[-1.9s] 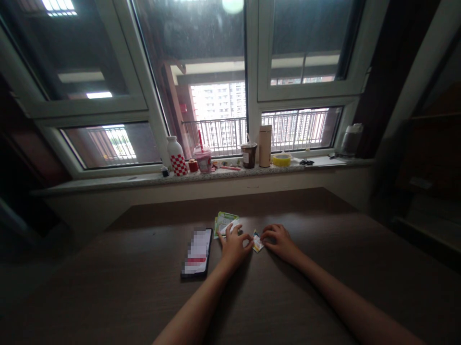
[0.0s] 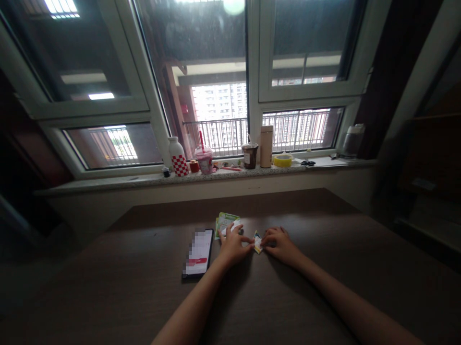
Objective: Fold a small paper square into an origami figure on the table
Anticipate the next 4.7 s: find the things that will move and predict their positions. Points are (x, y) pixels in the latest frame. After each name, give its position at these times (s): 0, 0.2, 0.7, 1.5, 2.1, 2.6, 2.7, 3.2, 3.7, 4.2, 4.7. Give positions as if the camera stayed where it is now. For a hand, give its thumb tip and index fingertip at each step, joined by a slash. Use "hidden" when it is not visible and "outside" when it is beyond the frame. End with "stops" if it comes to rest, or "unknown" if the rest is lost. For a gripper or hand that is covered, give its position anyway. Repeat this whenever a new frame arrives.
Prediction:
left hand: (254, 246)/(254, 243) (254, 246)/(254, 243) (259, 254)/(255, 244) (262, 250)/(254, 243) (261, 242)/(255, 243) (255, 243)/(254, 242) stops
right hand: (264, 247)/(261, 248) (263, 246)/(263, 248) (264, 248)/(260, 245) (263, 243)/(258, 240) (261, 242)/(262, 243) (263, 238)/(261, 239) (264, 239)/(261, 239) (262, 242)/(258, 243) (262, 239)/(261, 239) stops

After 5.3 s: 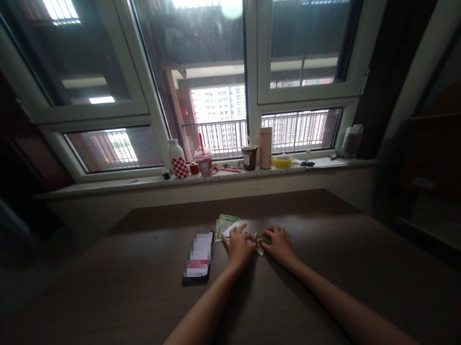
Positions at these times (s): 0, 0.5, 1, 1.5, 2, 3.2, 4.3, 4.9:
left hand: (255, 242)/(256, 242) (255, 242)/(255, 242) (255, 242)/(256, 242) (255, 243)/(255, 241) (255, 243)/(256, 242) (260, 250)/(254, 241) (263, 252)/(257, 243) (264, 253)/(258, 243)

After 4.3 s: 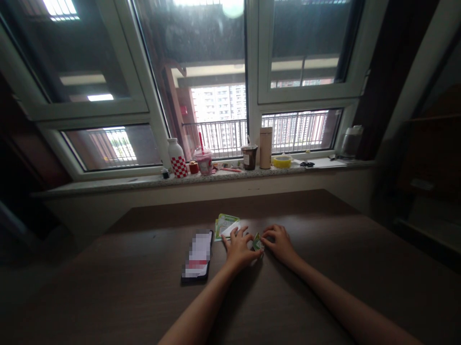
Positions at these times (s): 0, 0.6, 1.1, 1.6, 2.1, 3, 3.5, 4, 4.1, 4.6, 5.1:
left hand: (262, 252)/(256, 243) (263, 253)/(257, 243) (256, 239)/(258, 237) (256, 238)/(257, 238) (256, 238)/(257, 239) (256, 240)/(257, 241) (255, 237)/(255, 239) (256, 240)/(256, 241) (255, 239)/(255, 241) (253, 235)/(253, 238) (250, 237)/(254, 238)

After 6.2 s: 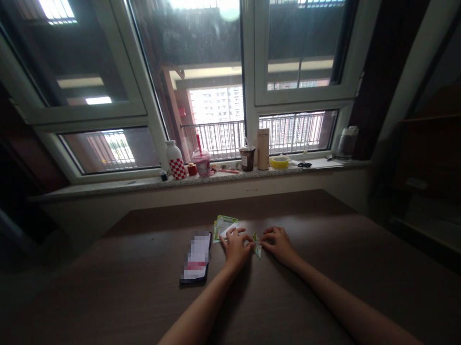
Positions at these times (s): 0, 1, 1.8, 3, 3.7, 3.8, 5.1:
right hand: (262, 242)/(261, 243) (261, 243)/(260, 243) (254, 250)/(261, 243) (261, 240)/(258, 236) stops

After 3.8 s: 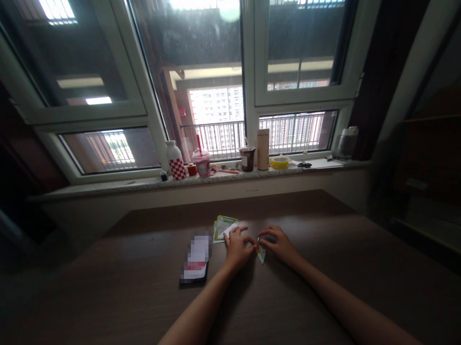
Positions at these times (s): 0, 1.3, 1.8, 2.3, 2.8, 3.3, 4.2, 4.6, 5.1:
left hand: (256, 246)/(256, 246) (256, 243)/(255, 245) (255, 243)/(255, 245) (255, 243)/(255, 244) (252, 238)/(253, 238) (253, 237)/(254, 243) (258, 244)/(255, 244) stops

